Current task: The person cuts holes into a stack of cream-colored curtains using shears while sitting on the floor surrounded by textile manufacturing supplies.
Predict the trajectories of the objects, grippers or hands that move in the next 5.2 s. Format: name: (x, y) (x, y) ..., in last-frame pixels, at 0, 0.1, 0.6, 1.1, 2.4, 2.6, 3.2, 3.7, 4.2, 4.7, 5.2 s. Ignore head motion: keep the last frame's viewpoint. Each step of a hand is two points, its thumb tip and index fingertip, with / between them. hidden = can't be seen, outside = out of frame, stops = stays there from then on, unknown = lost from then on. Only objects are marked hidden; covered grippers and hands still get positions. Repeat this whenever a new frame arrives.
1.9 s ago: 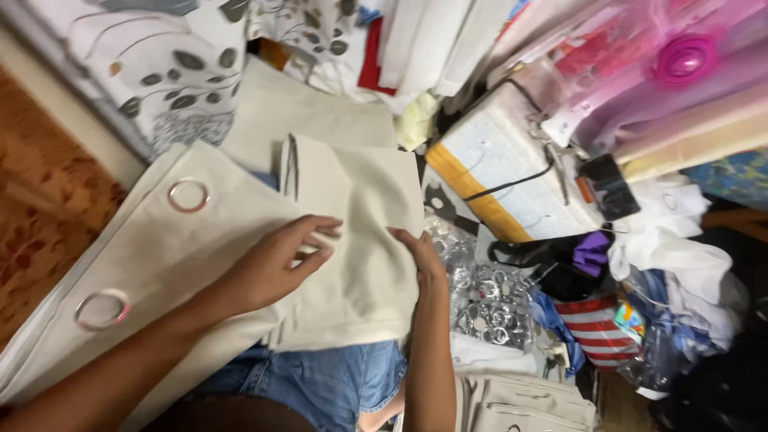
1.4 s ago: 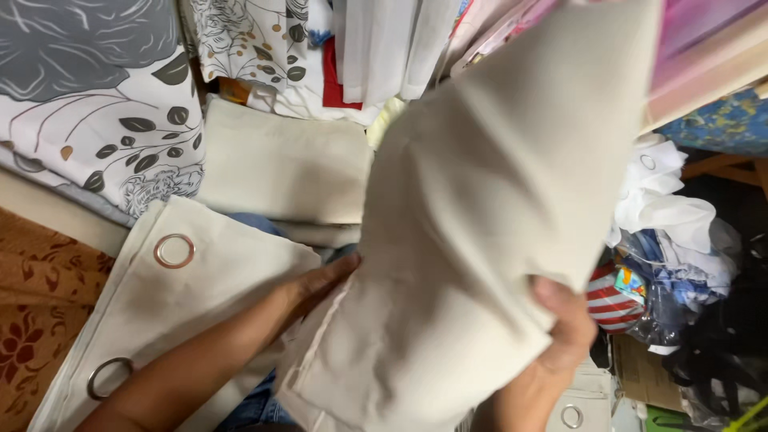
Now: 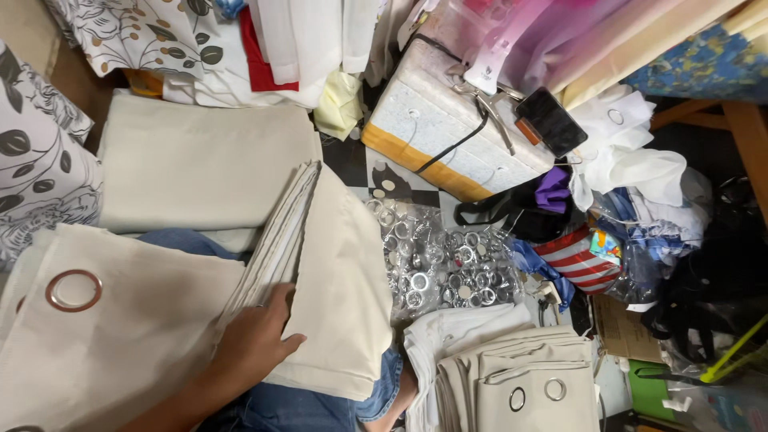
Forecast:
folded cream curtain stack without grommets: (322, 282) (324, 281) (318, 282) (313, 274) (320, 275) (321, 276) (322, 278) (324, 279) (322, 274) (310, 270) (304, 271)
black-handled shears: hidden hidden hidden (423, 408) (406, 397) (359, 414) (334, 414) (326, 417) (335, 408) (346, 396) (357, 385)
left hand: (301, 340)/(291, 294) (304, 332)/(304, 301) (315, 328)/(299, 290) (320, 326)/(323, 307) (326, 323)/(330, 284) (326, 324)/(338, 305) (319, 328)/(329, 299) (334, 341)/(334, 309) (320, 316)/(334, 309) (302, 293)/(319, 291) (298, 288)/(318, 288)

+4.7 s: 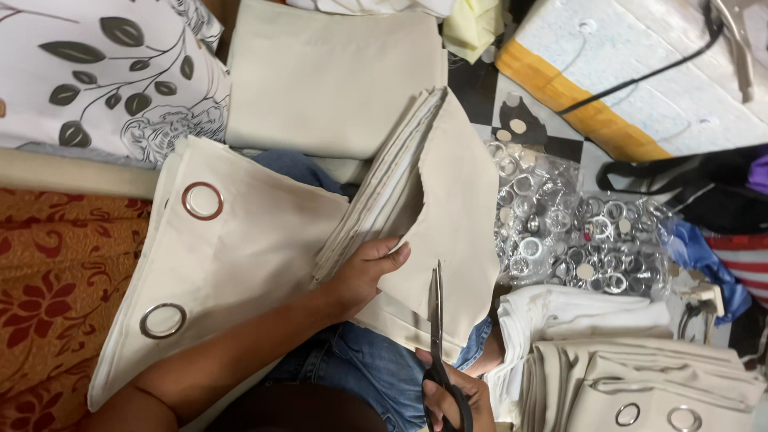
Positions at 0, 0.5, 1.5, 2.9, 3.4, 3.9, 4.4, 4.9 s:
folded cream curtain stack without grommets: (422, 222) (416, 222) (414, 229) stops
black-handled shears: (437, 358) (450, 350) (521, 330) (557, 300) (553, 295) (549, 274) (544, 276) (546, 292)
left hand: (411, 247)/(429, 246) (408, 241)/(428, 243) (427, 244)/(444, 250) (440, 250)/(458, 255) (445, 255)/(452, 268) (450, 247)/(452, 263) (444, 247)/(456, 255) (440, 250)/(461, 255)
right hand: (426, 381)/(418, 352) (437, 375)/(433, 342) (516, 371)/(506, 324) (574, 338)/(564, 302) (566, 328)/(559, 291) (632, 299)/(577, 263) (632, 295)/(563, 256) (612, 324)/(566, 283)

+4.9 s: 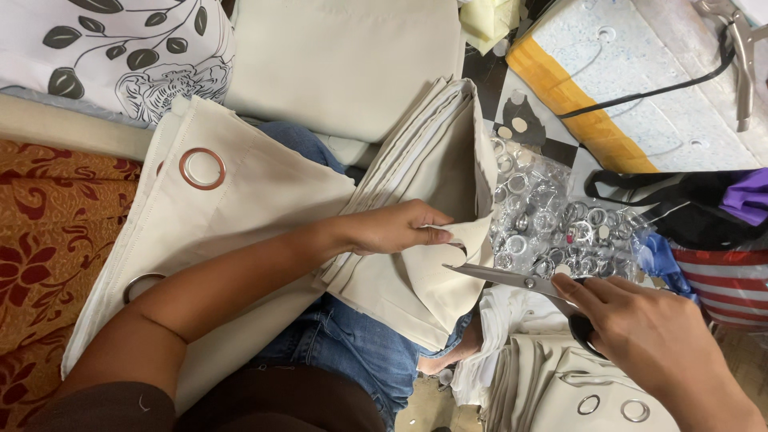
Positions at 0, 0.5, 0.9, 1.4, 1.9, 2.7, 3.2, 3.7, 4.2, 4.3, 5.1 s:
folded cream curtain stack without grommets: (424, 218) (427, 220) (426, 222) (428, 219) (434, 218) (449, 222) (445, 222) (422, 221) (433, 218) (448, 223) (445, 232)
black-handled shears: (542, 288) (535, 310) (520, 329) (487, 337) (465, 346) (448, 343) (432, 355) (483, 306) (508, 252) (510, 257) (544, 264)
left hand: (451, 239)/(468, 247) (451, 244)/(464, 250) (448, 248)/(466, 251) (445, 250)/(459, 249) (453, 253)/(472, 243) (470, 261)/(486, 263) (460, 259)/(481, 257) (457, 161)/(435, 129) (487, 177)/(457, 158) (483, 211)/(473, 199) (489, 199)/(474, 187)
right hand: (601, 323)/(563, 281) (582, 345)/(551, 302) (525, 351)/(529, 321) (482, 367)/(497, 339) (447, 368)/(467, 346) (420, 355)/(451, 344) (405, 358)/(423, 345) (466, 308)/(465, 286) (491, 272)/(516, 251) (498, 282)/(524, 257) (553, 285)/(568, 262)

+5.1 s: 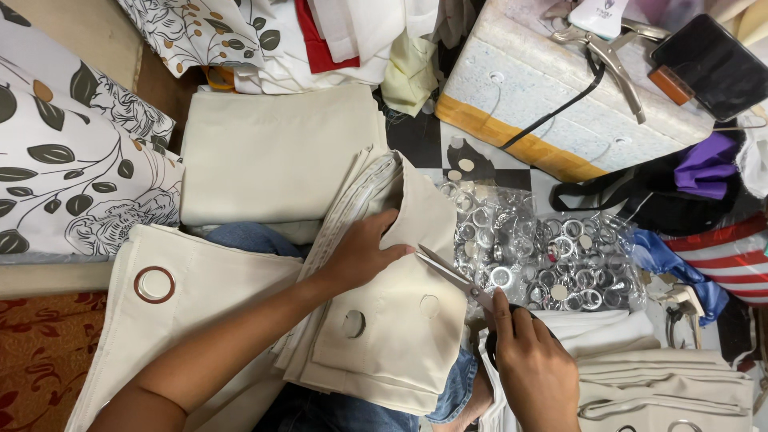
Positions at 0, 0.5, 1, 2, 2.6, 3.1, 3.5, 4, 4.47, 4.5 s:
black-handled shears: (482, 296) (483, 299) (447, 335) (413, 328) (409, 327) (405, 328) (415, 325) (412, 322) (420, 320) (420, 318)
left hand: (413, 247)/(398, 240) (413, 244)/(396, 238) (414, 236)/(415, 211) (410, 231)/(410, 218) (406, 234)/(404, 215) (401, 211)/(367, 226) (401, 216)/(365, 226) stops
right hand: (497, 315)/(504, 289) (507, 318)/(504, 294) (437, 359)/(427, 340) (409, 338)/(388, 326) (402, 338)/(388, 325) (394, 340)/(382, 328) (412, 338)/(393, 323) (405, 335)/(393, 318) (410, 338)/(400, 317) (411, 337)/(401, 316)

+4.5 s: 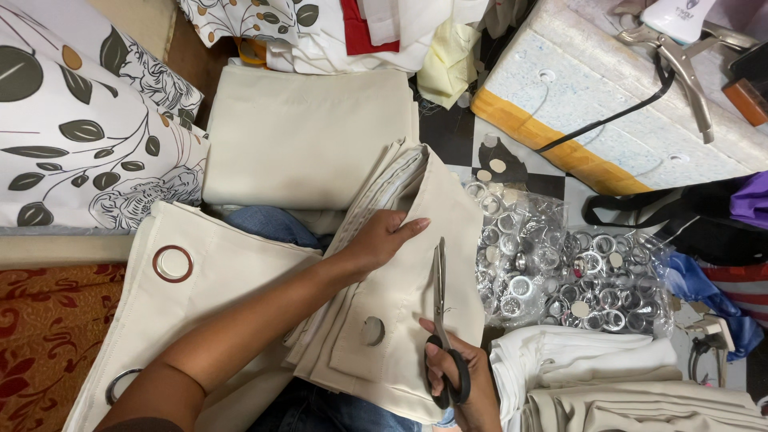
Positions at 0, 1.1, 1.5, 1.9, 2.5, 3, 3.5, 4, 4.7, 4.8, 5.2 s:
folded cream curtain stack without grommets: (396, 278) (401, 283) (406, 287) (410, 289) (409, 287) (413, 287) (414, 286) (412, 284) (400, 278) stops
black-handled shears: (439, 326) (507, 307) (519, 289) (532, 278) (538, 267) (545, 258) (545, 255) (552, 246) (525, 239) stops
left hand: (428, 220)/(389, 229) (430, 230)/(388, 232) (435, 233)/(396, 239) (436, 231)/(394, 236) (440, 232)/(399, 234) (444, 233)/(405, 236) (449, 235)/(408, 239) (452, 233)/(413, 236) (449, 223)/(412, 228) (450, 228)/(416, 236) (451, 229)/(411, 232)
right hand: (428, 346)/(419, 321) (498, 330)/(490, 307) (521, 316)/(504, 290) (538, 308)/(522, 285) (560, 293)/(534, 273) (569, 285)/(544, 268) (573, 278)/(544, 260) (595, 261)/(550, 258) (586, 237)/(548, 229) (557, 234)/(547, 236) (577, 248)/(544, 229)

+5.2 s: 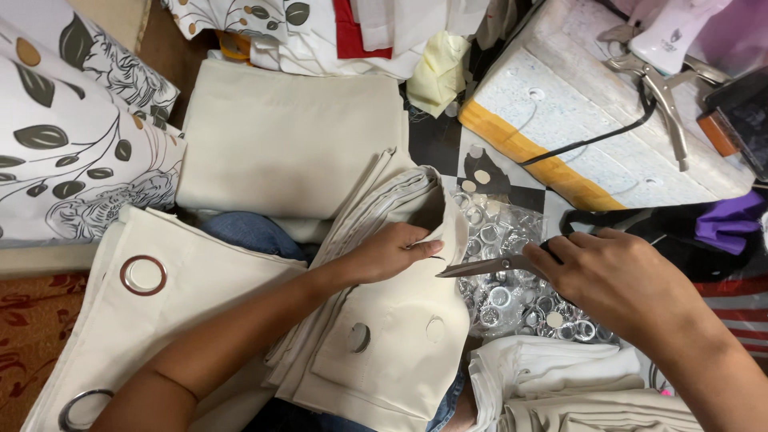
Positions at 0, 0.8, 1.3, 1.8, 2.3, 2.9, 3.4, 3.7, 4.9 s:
folded cream curtain stack without grommets: (384, 294) (377, 292) (379, 291) (381, 291) (383, 296) (392, 301) (398, 305) (401, 309) (397, 302)
black-handled shears: (518, 262) (517, 274) (512, 293) (494, 315) (455, 322) (434, 342) (424, 345) (420, 344) outside
left hand: (442, 243)/(401, 246) (435, 231)/(394, 237) (433, 228)/(391, 233) (433, 228)/(390, 234) (424, 224)/(423, 227) (433, 237)/(436, 234) (443, 243)/(444, 239) (446, 252)/(445, 242) (424, 247)/(416, 219)
right hand: (567, 268)/(535, 248) (587, 302)/(531, 264) (564, 320)/(520, 286) (498, 332)/(498, 305) (447, 356)/(464, 321) (408, 364)/(435, 338) (395, 363)/(423, 346) (398, 357)/(427, 343) outside

